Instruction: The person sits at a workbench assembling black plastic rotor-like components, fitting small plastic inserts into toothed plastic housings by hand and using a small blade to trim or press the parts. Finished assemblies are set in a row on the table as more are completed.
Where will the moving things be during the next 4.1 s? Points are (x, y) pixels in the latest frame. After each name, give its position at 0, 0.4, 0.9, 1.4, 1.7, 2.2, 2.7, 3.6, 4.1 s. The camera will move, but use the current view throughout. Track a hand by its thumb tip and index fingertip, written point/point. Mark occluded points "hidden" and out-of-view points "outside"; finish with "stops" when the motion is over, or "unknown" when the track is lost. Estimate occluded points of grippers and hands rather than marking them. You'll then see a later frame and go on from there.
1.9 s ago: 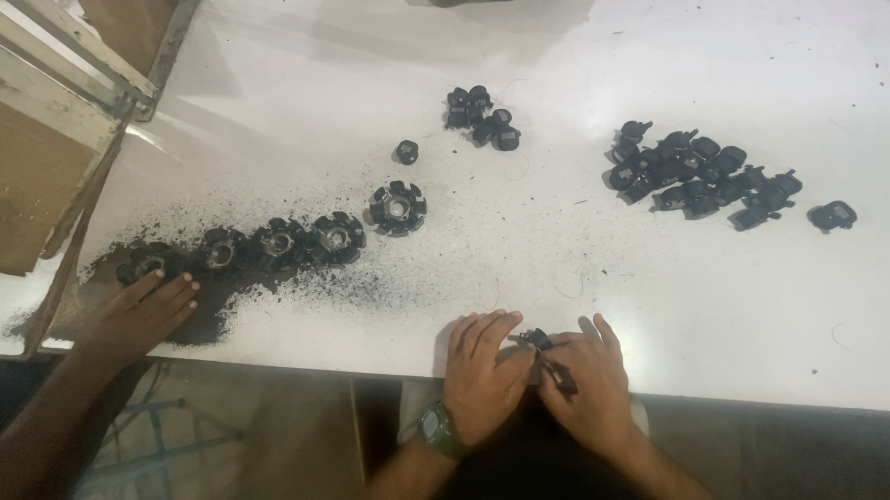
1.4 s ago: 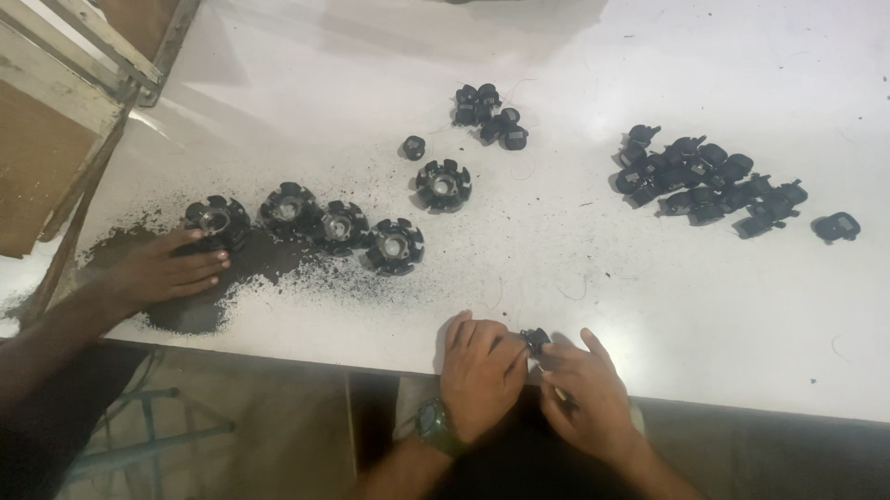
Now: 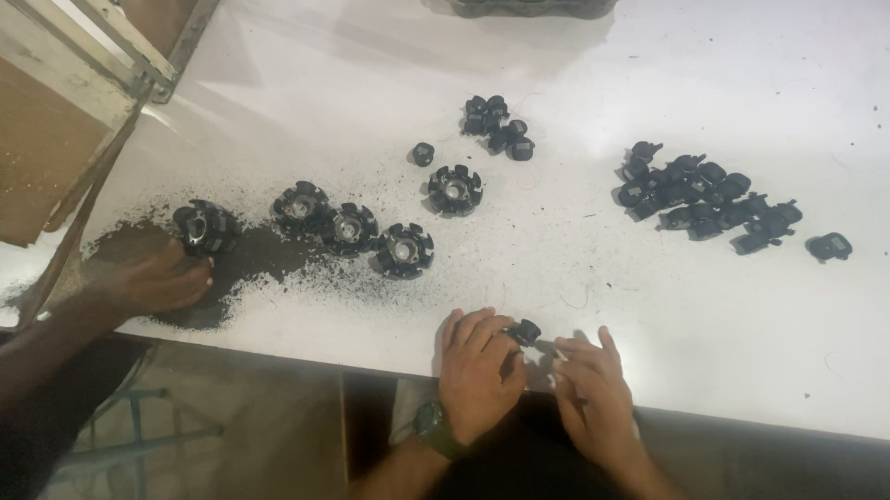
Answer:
small black plastic insert: (524, 332) (519, 314) (566, 353) (561, 361) (565, 364) (566, 365) (567, 362) (560, 364) (563, 368)
small blade with taped handle: (549, 349) (564, 307) (577, 324) (578, 339) (577, 341) (580, 343) (582, 341) (581, 340) (577, 383)
left hand: (518, 353)/(515, 344) (513, 345)/(509, 327) (547, 363)/(559, 334) (556, 367)/(552, 354) (557, 357)/(557, 354) (551, 369)/(554, 356) (553, 373)/(554, 365) (540, 368)/(539, 362) (553, 373)/(543, 370)
right hand: (557, 374)/(554, 358) (544, 347)/(555, 319) (563, 369)/(571, 335) (565, 386)/(573, 349) (563, 388)/(571, 350) (565, 389)/(574, 353) (564, 387)/(574, 352) (565, 387)/(572, 348) (571, 386)/(583, 373)

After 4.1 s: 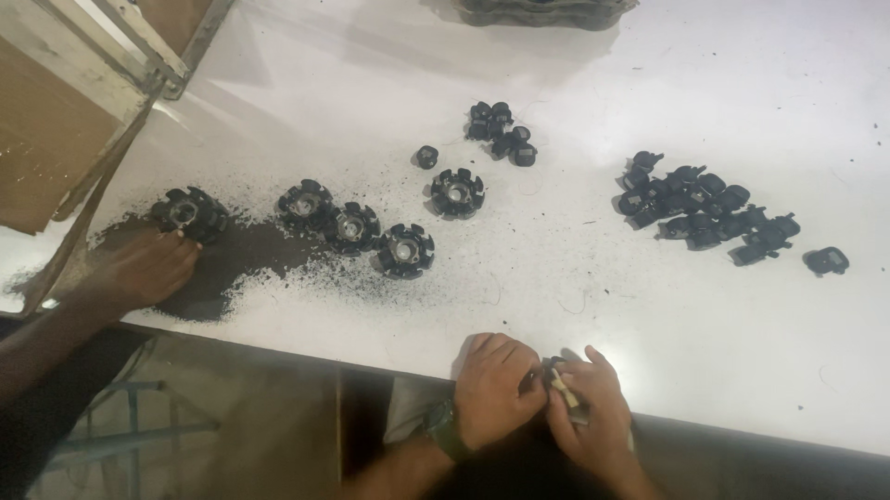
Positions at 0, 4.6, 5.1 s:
small blade with taped handle: (562, 386) (558, 269) (534, 280)
left hand: (537, 375)/(528, 371) (258, 188)/(280, 173) (361, 288)/(355, 286)
right hand: (556, 389)/(567, 376) (777, 153)/(799, 126) (529, 272)/(544, 280)

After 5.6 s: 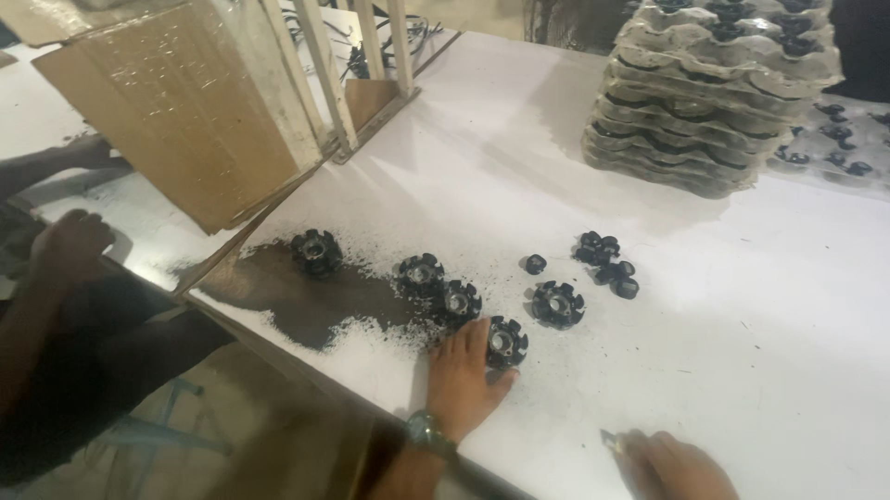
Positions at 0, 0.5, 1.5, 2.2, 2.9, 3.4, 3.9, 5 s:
small blade with taped handle: (613, 443) (665, 420) (675, 479) outside outside outside outside outside
black toothed rotor housing: (502, 343) (481, 366) (570, 487) (581, 499) (574, 497) (577, 499) outside (565, 493)
left hand: (507, 376)/(478, 317) (467, 386)/(455, 329) outside/(612, 443) outside/(631, 488) (618, 495)/(618, 482) outside/(621, 488) (615, 489)/(609, 480) (566, 447)/(558, 416)
right hand: (632, 449)/(637, 448) (687, 426)/(685, 397) (694, 489)/(685, 488) outside/(665, 499) outside outside/(644, 497) outside/(650, 497) outside/(650, 492)

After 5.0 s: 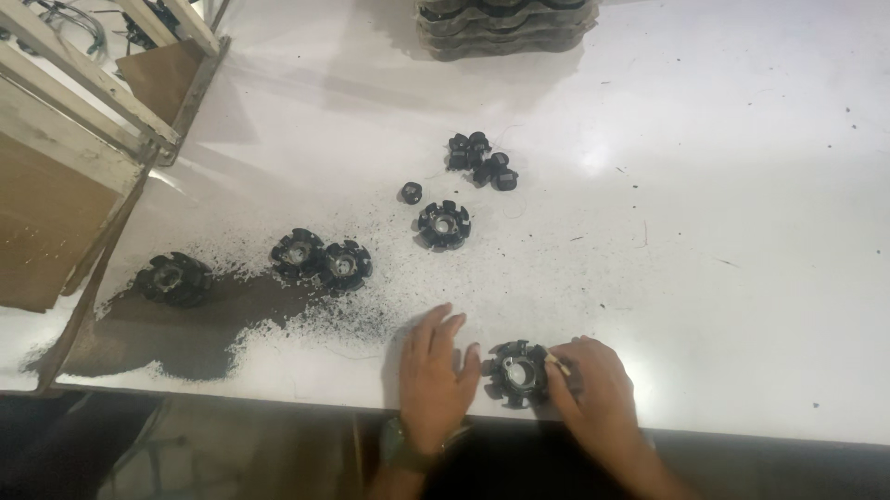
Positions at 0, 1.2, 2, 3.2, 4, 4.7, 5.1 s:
small blade with taped handle: (558, 364) (568, 371) (556, 382) (575, 368) (599, 350) (572, 357) (574, 343)
black toothed rotor housing: (517, 374) (542, 378) (536, 378) (617, 329) (625, 312) stops
black toothed rotor housing: (442, 225) (442, 225) (442, 225) (447, 226) (530, 325) (532, 357) (532, 340)
left hand: (475, 348)/(460, 322) (528, 368)/(526, 359) (519, 375)/(520, 364) (469, 267)/(431, 209) (528, 361)/(523, 284) (520, 337)/(507, 335) (388, 243)/(358, 217)
right hand: (552, 368)/(557, 352) (558, 374)/(562, 357) (549, 389)/(549, 368) (574, 373)/(578, 357) (599, 357)/(604, 343) (568, 361)/(570, 347) (554, 332)/(561, 320)

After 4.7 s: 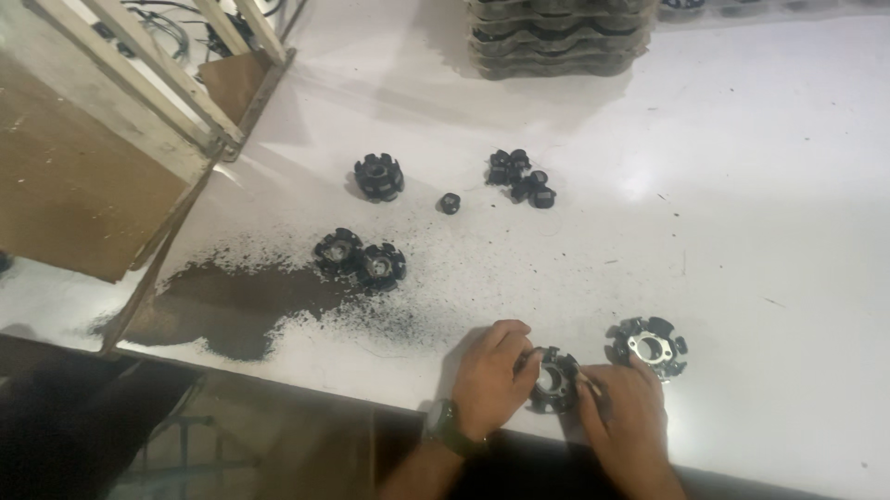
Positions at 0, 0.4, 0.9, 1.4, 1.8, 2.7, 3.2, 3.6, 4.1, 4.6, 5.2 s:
black toothed rotor housing: (377, 174) (377, 174) (377, 174) (377, 162) (447, 244) (429, 332) stops
black toothed rotor housing: (380, 185) (380, 185) (380, 185) (379, 173) (449, 254) (431, 338) stops
left hand: (536, 357)/(524, 354) (416, 252)/(390, 226) (413, 224)/(395, 198) (408, 164)/(380, 119) (462, 270)/(463, 220) (550, 389)/(551, 367) (550, 377)/(550, 366) (550, 378)/(549, 370) (559, 376)/(553, 371) (553, 382)/(549, 374) (538, 369)/(531, 351)
right hand: (584, 387)/(587, 373) (573, 357)/(582, 345) (572, 370)/(581, 353) (572, 356)/(579, 343) (577, 367)/(584, 354) (578, 399)/(585, 380) (573, 400)/(577, 377) (569, 398)/(576, 375) (573, 395)/(577, 375) (571, 398)/(575, 380) (582, 396)/(587, 378)

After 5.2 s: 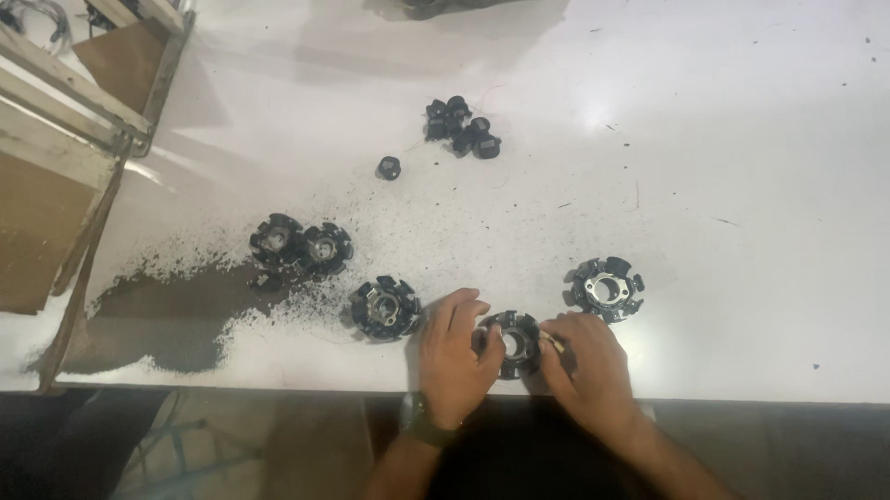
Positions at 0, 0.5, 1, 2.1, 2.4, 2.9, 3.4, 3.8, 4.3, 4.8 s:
small blade with taped handle: (553, 343) (552, 339) (549, 355) (545, 355) (540, 356) (585, 313) (550, 316) (563, 317) (556, 323) (555, 355)
black toothed rotor housing: (509, 344) (513, 344) (519, 350) (522, 350) (522, 351) (556, 312) (585, 246) stops
black toothed rotor housing: (384, 308) (384, 308) (384, 308) (384, 308) (384, 308) (384, 308) (382, 307) (455, 334) (504, 339) (514, 347)
left hand: (495, 327)/(486, 310) (501, 337)/(501, 326) (511, 336)/(509, 326) (503, 348)/(501, 340) (505, 353)/(504, 343) (447, 330)/(444, 317) (435, 328)/(350, 265) (473, 364)/(482, 286) (524, 383)/(495, 289) (519, 359)/(512, 330)
right hand: (543, 346)/(546, 328) (543, 343)/(545, 324) (539, 362)/(540, 338) (536, 359)/(534, 338) (533, 360)/(529, 339) (580, 321)/(586, 310) (552, 326)/(554, 311) (564, 323)/(570, 310) (557, 330)/(564, 313) (544, 356)/(546, 344)

